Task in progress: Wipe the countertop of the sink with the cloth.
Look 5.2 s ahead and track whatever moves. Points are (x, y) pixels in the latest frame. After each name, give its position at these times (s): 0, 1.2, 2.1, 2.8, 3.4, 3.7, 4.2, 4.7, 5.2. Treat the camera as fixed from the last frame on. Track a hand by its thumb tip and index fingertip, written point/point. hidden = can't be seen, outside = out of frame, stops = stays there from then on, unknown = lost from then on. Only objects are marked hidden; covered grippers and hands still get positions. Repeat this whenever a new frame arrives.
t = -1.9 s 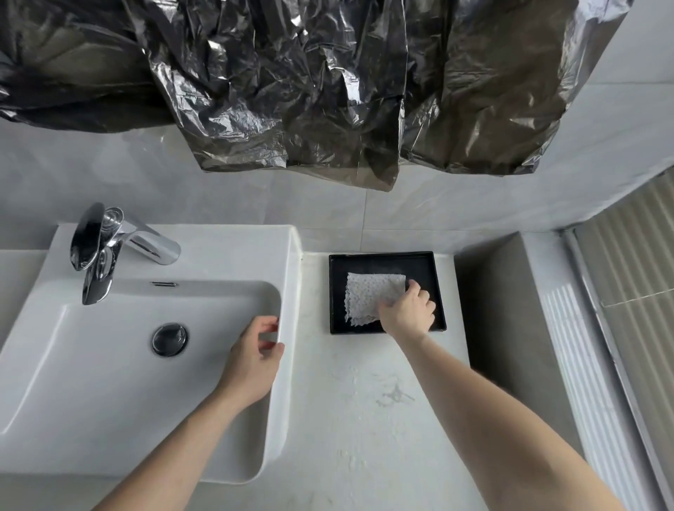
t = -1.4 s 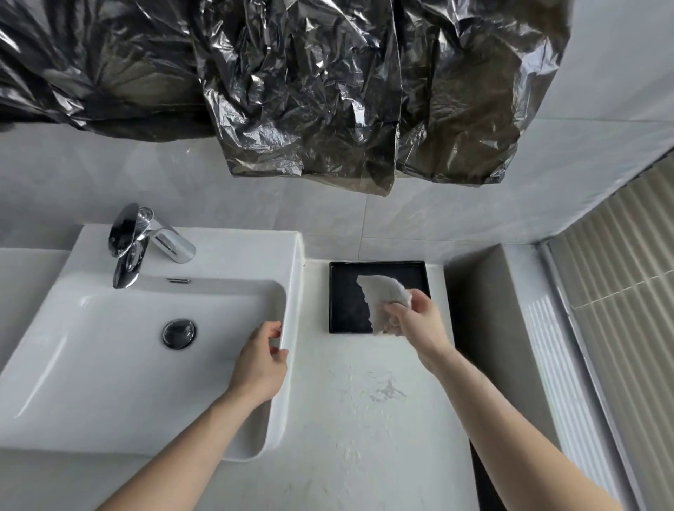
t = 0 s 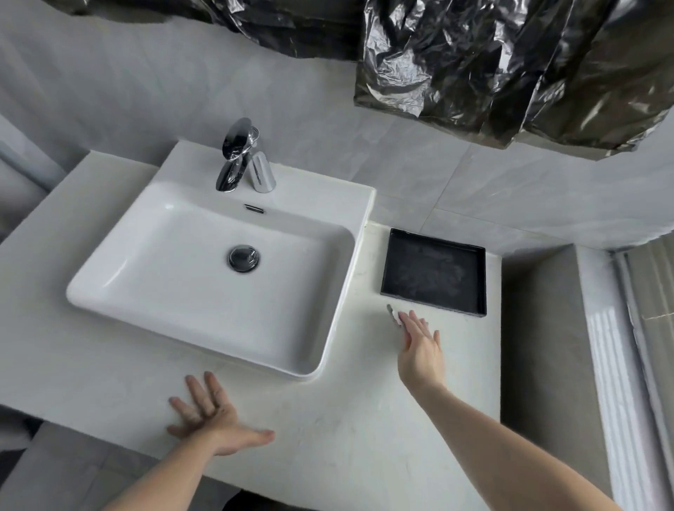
small gray cloth: (405, 321) (416, 343) (387, 346) (440, 347) (463, 358) (440, 339) (404, 355) (426, 359) (398, 374)
left hand: (281, 425)/(200, 378) (282, 430)/(206, 378) (256, 395)/(215, 378) (252, 393)/(209, 378) stops
right hand: (413, 330)/(402, 314) (386, 347)/(406, 322) (363, 344)/(372, 318) (432, 338)/(440, 317) (448, 348)/(452, 328) (442, 343)/(445, 323) (384, 355)/(389, 327) (423, 362)/(427, 338) (375, 377)/(384, 348)

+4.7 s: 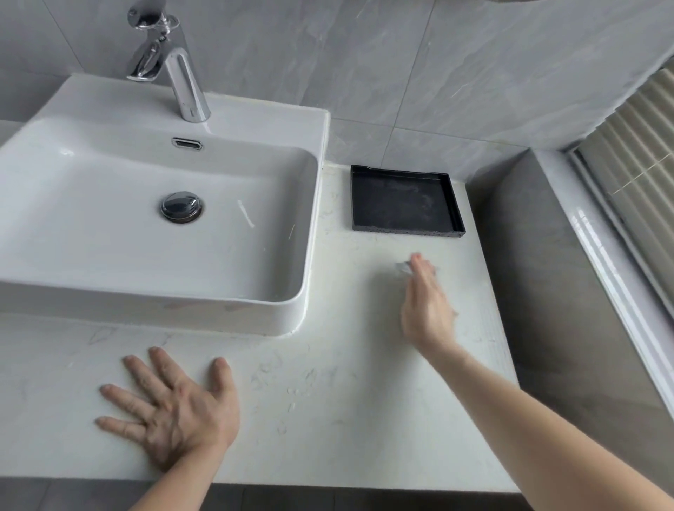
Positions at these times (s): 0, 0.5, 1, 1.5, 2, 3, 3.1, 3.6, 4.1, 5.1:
small gray cloth: (419, 276) (391, 302) (425, 294) (382, 320) (454, 318) (409, 351) (360, 368) (495, 363) (333, 406) (310, 406)
right hand: (417, 280)/(415, 257) (367, 312)/(370, 278) (427, 299)/(424, 276) (355, 332)/(360, 297) (454, 324)/(450, 298) (415, 365)/(403, 338) (351, 380)/(340, 346) (488, 373)/(482, 347) (328, 435)/(316, 389) (287, 426)/(285, 385)

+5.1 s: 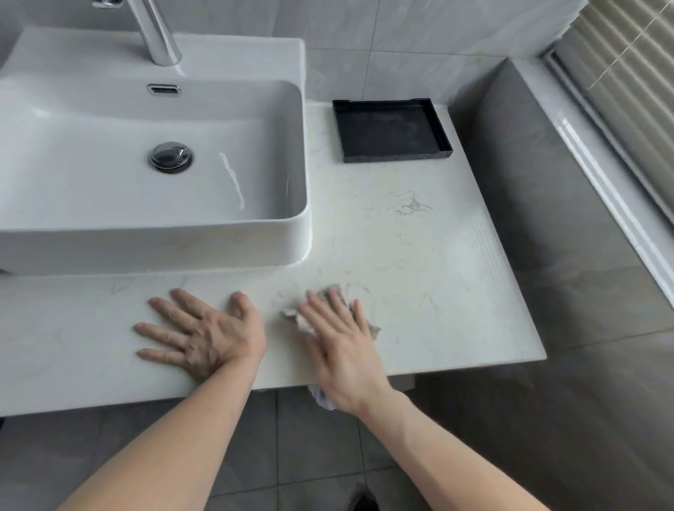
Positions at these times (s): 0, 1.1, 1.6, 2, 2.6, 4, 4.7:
small gray cloth: (331, 314) (231, 307) (359, 287) (102, 312) (359, 280) (149, 328) (330, 333)
left hand: (238, 298)/(181, 300) (25, 343)/(12, 306) stops
right hand: (312, 333)/(304, 300) (216, 326)/(218, 286) (353, 295)/(355, 270) (100, 329)/(83, 296) (344, 293)/(357, 266) (132, 350)/(138, 313) (308, 340)/(330, 309)

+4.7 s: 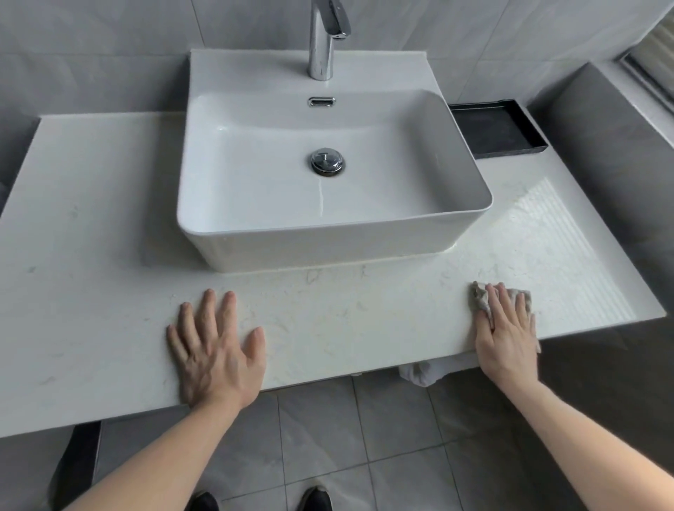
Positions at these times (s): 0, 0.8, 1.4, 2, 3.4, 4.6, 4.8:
small gray cloth: (502, 306) (409, 336) (436, 323) (114, 381) (395, 284) (321, 280) (176, 299)
left hand: (254, 332)/(226, 299) (246, 335)/(226, 300) outside outside outside stops
right hand: (485, 313)/(493, 286) (397, 355)/(402, 318) (419, 340)/(428, 308) (111, 411)/(100, 369) (390, 295)/(400, 273) (326, 305)/(326, 272) (186, 310)/(179, 286)

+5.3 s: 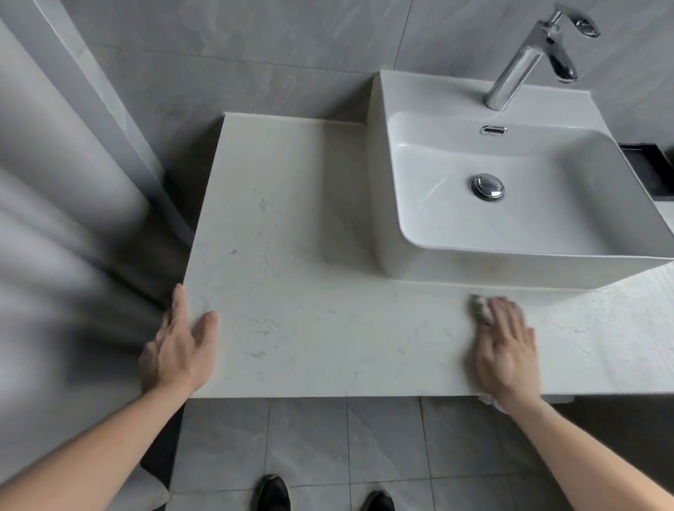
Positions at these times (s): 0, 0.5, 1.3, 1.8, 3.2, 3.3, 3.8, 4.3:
small gray cloth: (493, 312) (289, 327) (336, 319) (323, 332) (378, 301) (329, 293) (271, 299) (298, 266)
left hand: (208, 313)/(175, 287) (194, 309)/(176, 284) (178, 311)/(183, 286) stops
right hand: (488, 329)/(492, 301) (277, 351)/(281, 313) (343, 343)/(336, 307) (319, 359)/(318, 318) (368, 321)/(379, 289) (321, 313)/(328, 279) (274, 339)/(260, 291) (304, 285)/(296, 255)

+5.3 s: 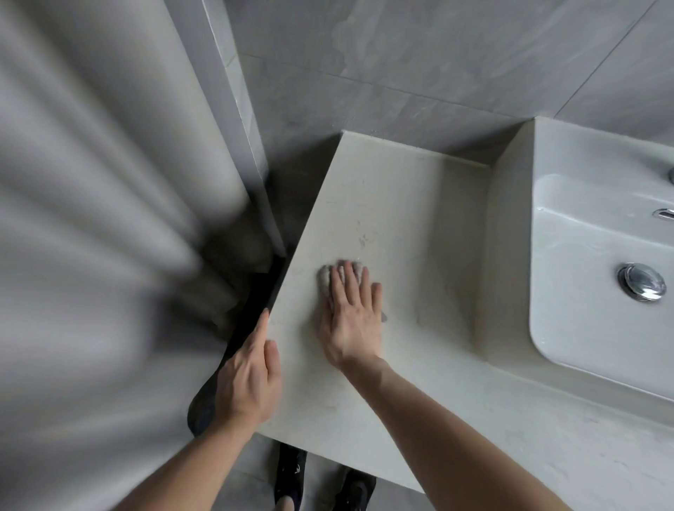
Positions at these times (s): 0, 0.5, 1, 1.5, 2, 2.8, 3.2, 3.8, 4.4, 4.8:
small gray cloth: (343, 282) (432, 276) (336, 248) (405, 242) (359, 204) (444, 198) (333, 182) (449, 173) (396, 161) (460, 167)
left hand: (272, 341)/(266, 312) (274, 341)/(267, 310) (289, 345)/(267, 305) (290, 340)/(268, 307) (294, 334)/(263, 299) (293, 335)/(264, 302) stops
right hand: (329, 307)/(338, 269) (419, 291)/(426, 265) (320, 276)/(327, 238) (399, 257)/(407, 236) (342, 219)/(359, 198) (423, 210)/(446, 199) (327, 198)/(336, 175) (431, 184)/(455, 172) (385, 173)/(398, 154) (436, 175)/(468, 170)

